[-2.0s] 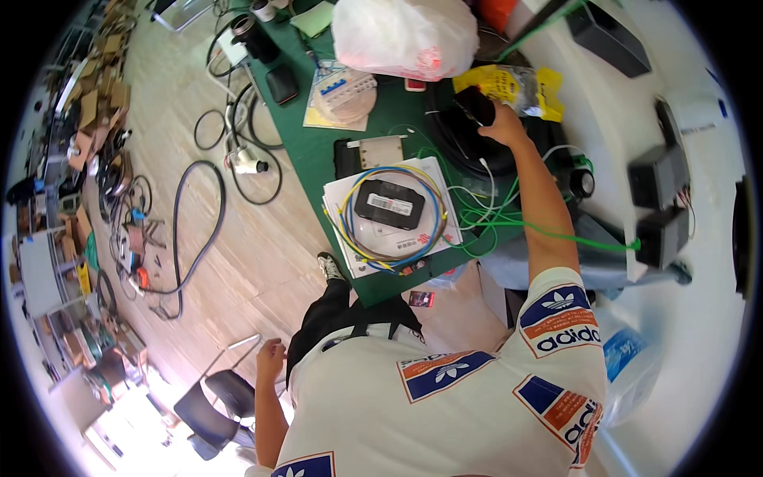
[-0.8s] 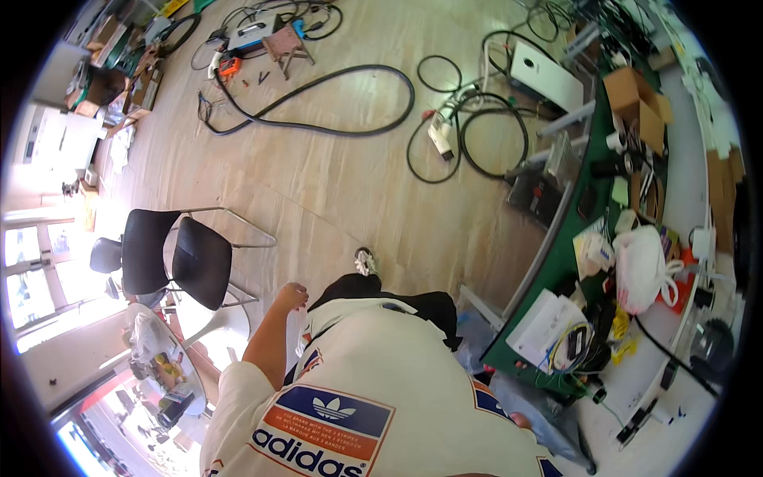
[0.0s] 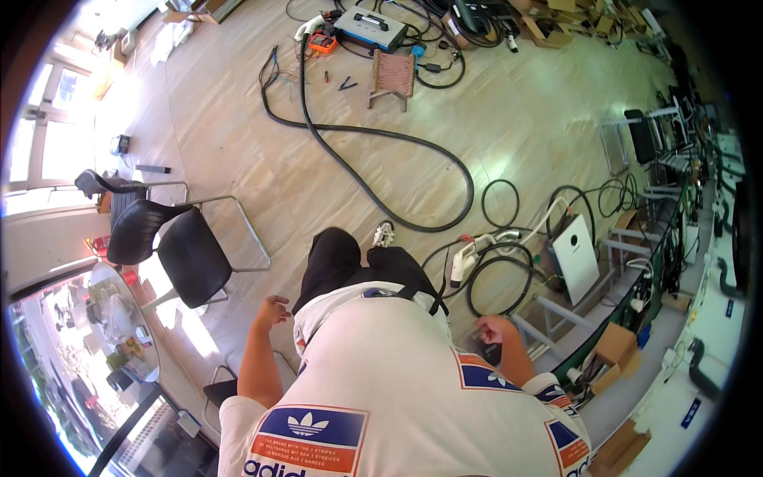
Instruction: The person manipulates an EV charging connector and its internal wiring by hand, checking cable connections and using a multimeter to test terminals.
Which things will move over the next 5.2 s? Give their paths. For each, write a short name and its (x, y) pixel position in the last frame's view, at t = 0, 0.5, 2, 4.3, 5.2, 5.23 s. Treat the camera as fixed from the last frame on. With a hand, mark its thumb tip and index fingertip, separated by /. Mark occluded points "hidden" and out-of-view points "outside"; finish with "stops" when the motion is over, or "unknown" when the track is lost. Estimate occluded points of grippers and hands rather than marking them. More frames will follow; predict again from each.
white EV charging connector with black plug head: (310, 26) (310, 26) (310, 26) (268, 54) (306, 42) (305, 38)
left hand: (282, 311)/(287, 304) (302, 242)/(306, 237) (306, 49)/(307, 46) (260, 59)/(243, 60) (295, 61)/(283, 56) (295, 60)/(283, 55)
right hand: (476, 325)/(481, 326) (469, 166)/(465, 168) (309, 7)/(310, 12) (294, 26)/(294, 32) (300, 41)/(302, 54) (301, 40)/(302, 52)

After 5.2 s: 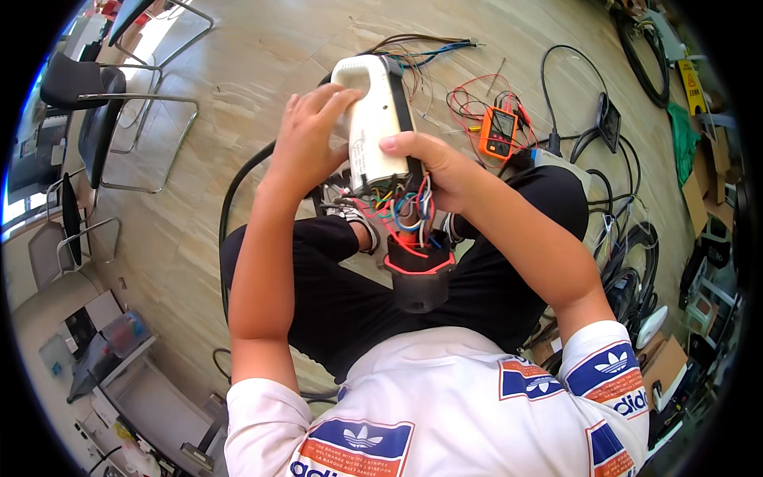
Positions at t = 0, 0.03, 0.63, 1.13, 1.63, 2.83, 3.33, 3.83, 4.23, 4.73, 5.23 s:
white EV charging connector with black plug head: (387, 155) (390, 152) (396, 128) (378, 109) (376, 109) (377, 97) (378, 95) (379, 96) (393, 105) (389, 103) (384, 108)
left hand: (343, 131)/(341, 91) (343, 130)/(342, 91) (389, 179)/(389, 160) (379, 170)/(385, 158) (372, 155)/(379, 157) (366, 149)/(360, 143) (369, 167)/(370, 153) (363, 141)/(360, 141) (356, 162)/(356, 162) (341, 153)/(342, 146) (344, 160)/(348, 151)
right hand: (379, 135)/(357, 150) (390, 134)/(365, 147) (442, 101)/(408, 120) (453, 94)/(412, 116) (451, 95)/(402, 117) (443, 102)/(399, 128) (436, 108)/(398, 132) (427, 104)/(394, 125) (387, 106)/(371, 128) (369, 88)/(354, 113) (363, 94)/(352, 116)

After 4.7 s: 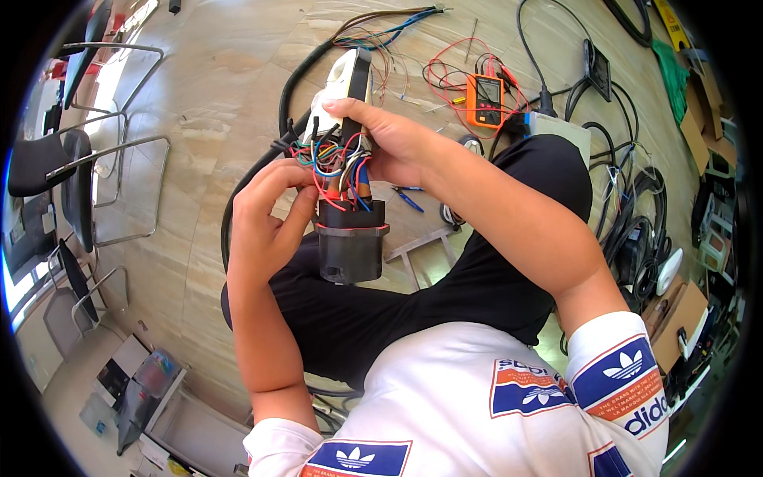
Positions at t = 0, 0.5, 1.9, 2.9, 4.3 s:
white EV charging connector with black plug head: (341, 141) (339, 144) (312, 149) (315, 161) (259, 147)
left hand: (310, 186)/(309, 177) (316, 193)/(317, 185) (306, 188)/(294, 186) (271, 214)/(262, 212) (337, 270)/(332, 271)
right hand: (323, 101)/(316, 129) (319, 109)/(315, 133) (290, 109)/(289, 140) (295, 111)/(286, 151) (247, 110)/(231, 148)

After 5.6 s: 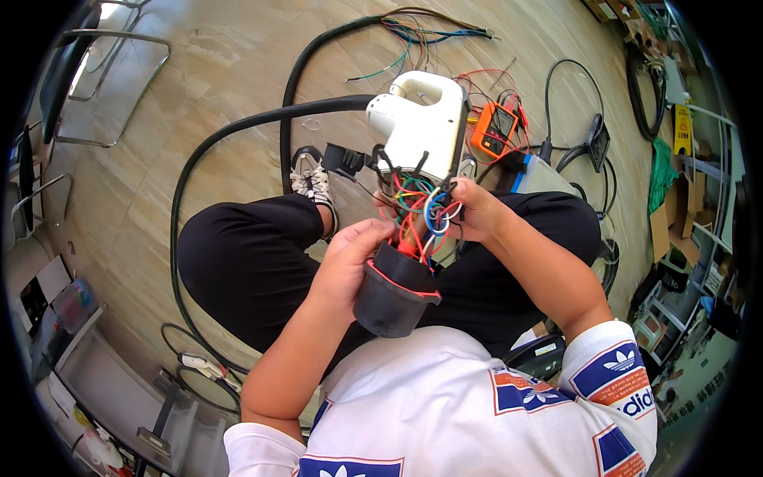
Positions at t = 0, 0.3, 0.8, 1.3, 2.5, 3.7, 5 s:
white EV charging connector with black plug head: (417, 173) (382, 153) (338, 129) (303, 109) (24, 246) outside (567, 184)
left hand: (386, 219)/(399, 227) (291, 212)/(285, 198) (348, 230)/(334, 239) (331, 212)/(332, 212) unknown
right hand: (452, 182)/(395, 180) (410, 149)/(354, 150) (332, 116)/(296, 127) (319, 82)/(283, 98) (316, 40)/outside (495, 50)/(507, 37) (510, 127)/(524, 117)

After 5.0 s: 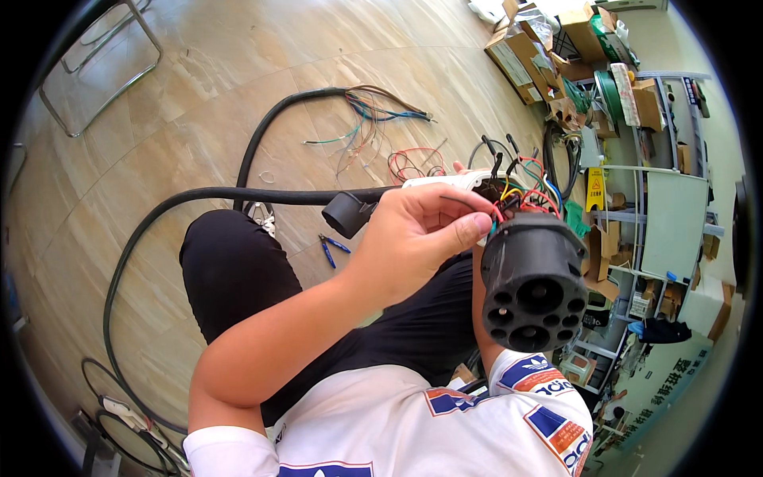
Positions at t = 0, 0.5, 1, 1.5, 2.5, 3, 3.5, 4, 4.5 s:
white EV charging connector with black plug head: (495, 215) (466, 251) (472, 245) (458, 253) (449, 250) (462, 229) (462, 224) (457, 229) (445, 221)
left hand: (486, 221)/(490, 214) (434, 272)/(434, 269) (425, 249)/(422, 250) (407, 270)/(395, 266) (447, 263)/(452, 241) (449, 244)/(452, 232) (431, 210)/(422, 213) (417, 233)/(407, 235) (441, 188)/(431, 191)
right hand: (449, 187)/(460, 180) (447, 187)/(458, 187) (449, 195)/(459, 195) (441, 203)/(456, 193) (438, 201)/(449, 193) (443, 191)/(452, 180) (445, 191)/(453, 178) (443, 193)/(453, 179) (437, 185)/(448, 171)

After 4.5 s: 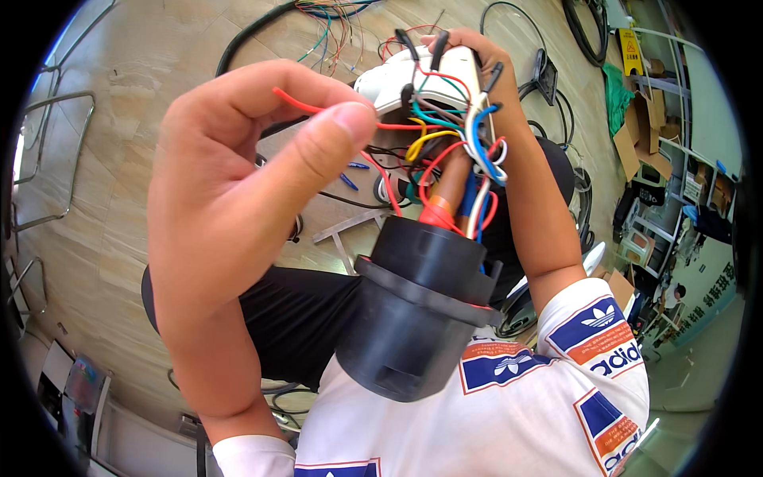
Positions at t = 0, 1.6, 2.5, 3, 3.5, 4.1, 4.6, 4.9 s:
white EV charging connector with black plug head: (435, 137) (331, 204) (321, 201) (317, 196) (318, 202) (342, 216) (328, 219) (314, 217)
left hand: (365, 118)/(357, 124) (347, 302)/(353, 241) (373, 299)/(319, 297) (323, 260)/(303, 261) (293, 286)/(269, 275) (329, 300)/(297, 277) (364, 315)/(295, 339) (356, 324)/(299, 312)
right hand: (425, 75)/(433, 51) (391, 110)/(386, 99) (388, 110)/(378, 97) (381, 116)/(375, 105) (391, 120)/(385, 107) (395, 127)/(388, 117) (378, 116)/(374, 109) (369, 113)/(363, 106)

